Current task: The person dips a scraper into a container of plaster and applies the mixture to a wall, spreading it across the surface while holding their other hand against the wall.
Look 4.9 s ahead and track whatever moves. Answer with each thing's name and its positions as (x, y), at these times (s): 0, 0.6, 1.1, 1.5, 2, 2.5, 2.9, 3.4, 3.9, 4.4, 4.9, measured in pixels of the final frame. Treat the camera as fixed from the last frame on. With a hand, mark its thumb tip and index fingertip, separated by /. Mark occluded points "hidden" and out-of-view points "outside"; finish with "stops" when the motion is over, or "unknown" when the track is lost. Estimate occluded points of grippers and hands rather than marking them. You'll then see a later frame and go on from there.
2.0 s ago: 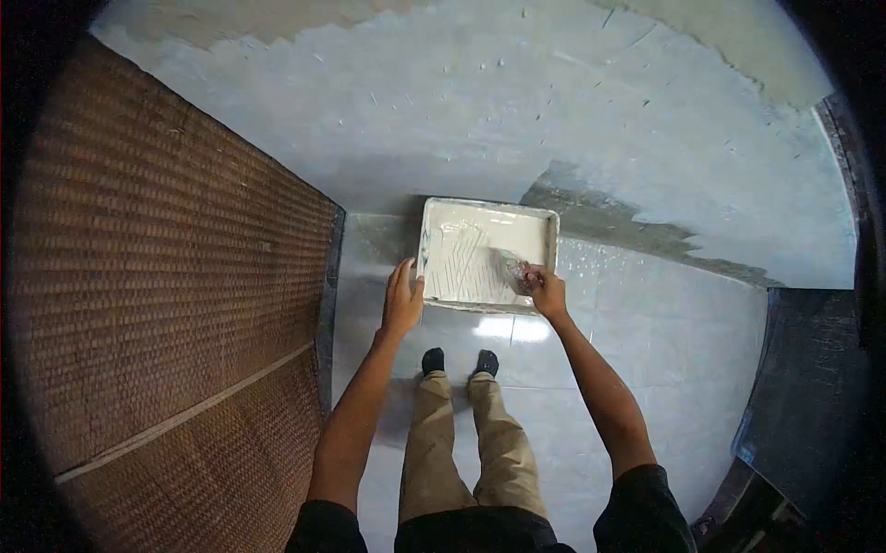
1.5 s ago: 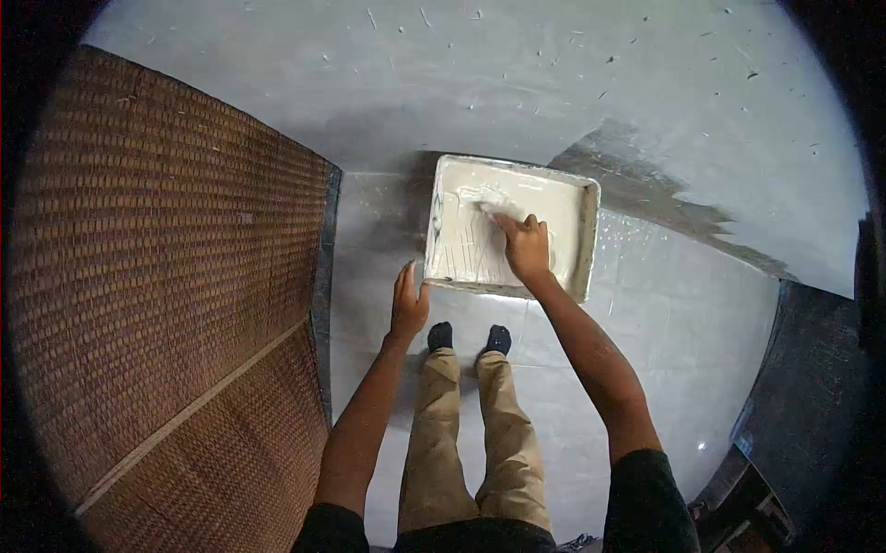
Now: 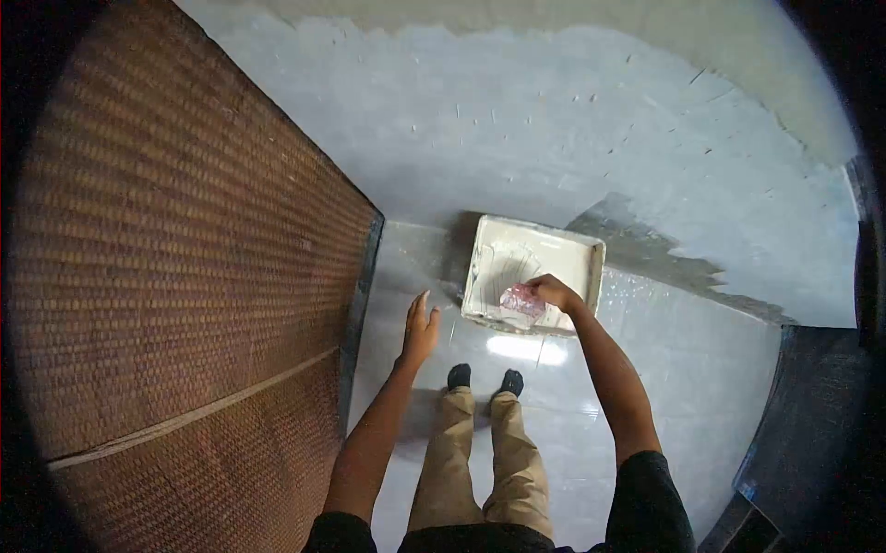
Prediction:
plaster-stained red scraper: (522, 300) (754, 110) hidden hidden hidden hidden hidden hidden hidden hidden hidden
left hand: (436, 308)/(426, 290) (448, 24)/(439, 2) unknown
right hand: (521, 294)/(517, 290) (788, 162)/(749, 109) unknown

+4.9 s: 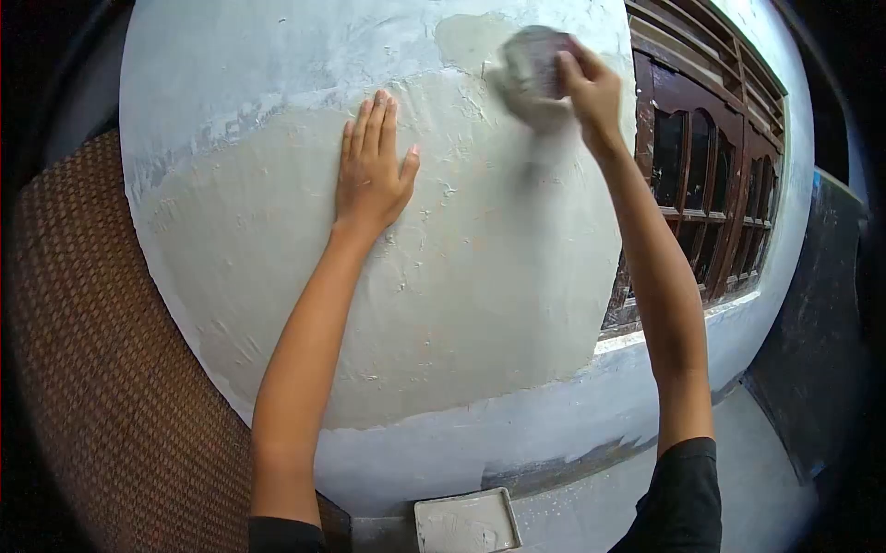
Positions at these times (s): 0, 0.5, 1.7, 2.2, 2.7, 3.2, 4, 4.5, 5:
plaster-stained red scraper: (537, 61) (517, 77) (606, 81) (610, 73) (528, 75) (571, 79) (542, 86) (577, 77) (528, 107)
right hand: (570, 57)/(575, 44) (551, 59)/(556, 48) (616, 78)/(623, 69) (622, 69)/(629, 63) (552, 66)/(556, 53) (579, 73)/(584, 65) (566, 80)/(570, 66) (584, 72)/(591, 63) (550, 96)/(550, 79)

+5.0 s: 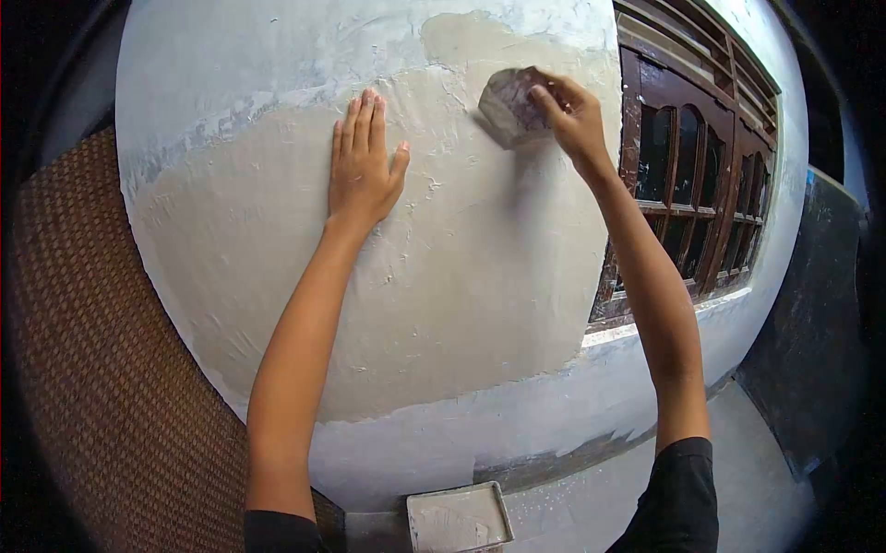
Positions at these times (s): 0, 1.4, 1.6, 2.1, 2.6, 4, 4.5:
plaster-stained red scraper: (514, 102) (549, 111) (552, 106) (522, 151) (518, 256) (480, 542) (483, 542)
right hand: (535, 92)/(536, 75) (567, 100)/(570, 84) (573, 99)/(573, 82) (540, 135)/(538, 116) (536, 249)/(541, 237) (486, 542)/(480, 540) (490, 543)/(481, 544)

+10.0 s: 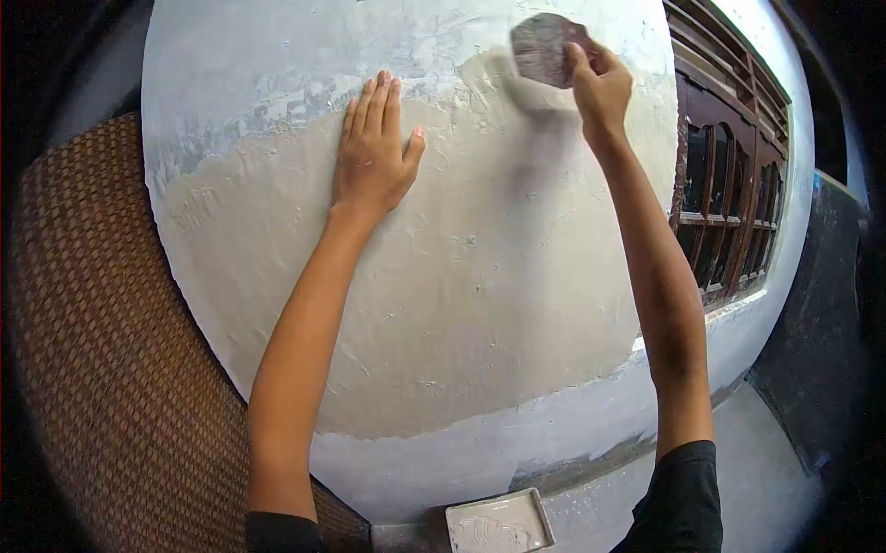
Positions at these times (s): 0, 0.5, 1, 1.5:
plaster-stained red scraper: (550, 50) (508, 60) (544, 54) (565, 65)
right hand: (569, 44)/(572, 37) (535, 47)/(542, 37) (567, 51)/(571, 46) (584, 62)/(594, 59)

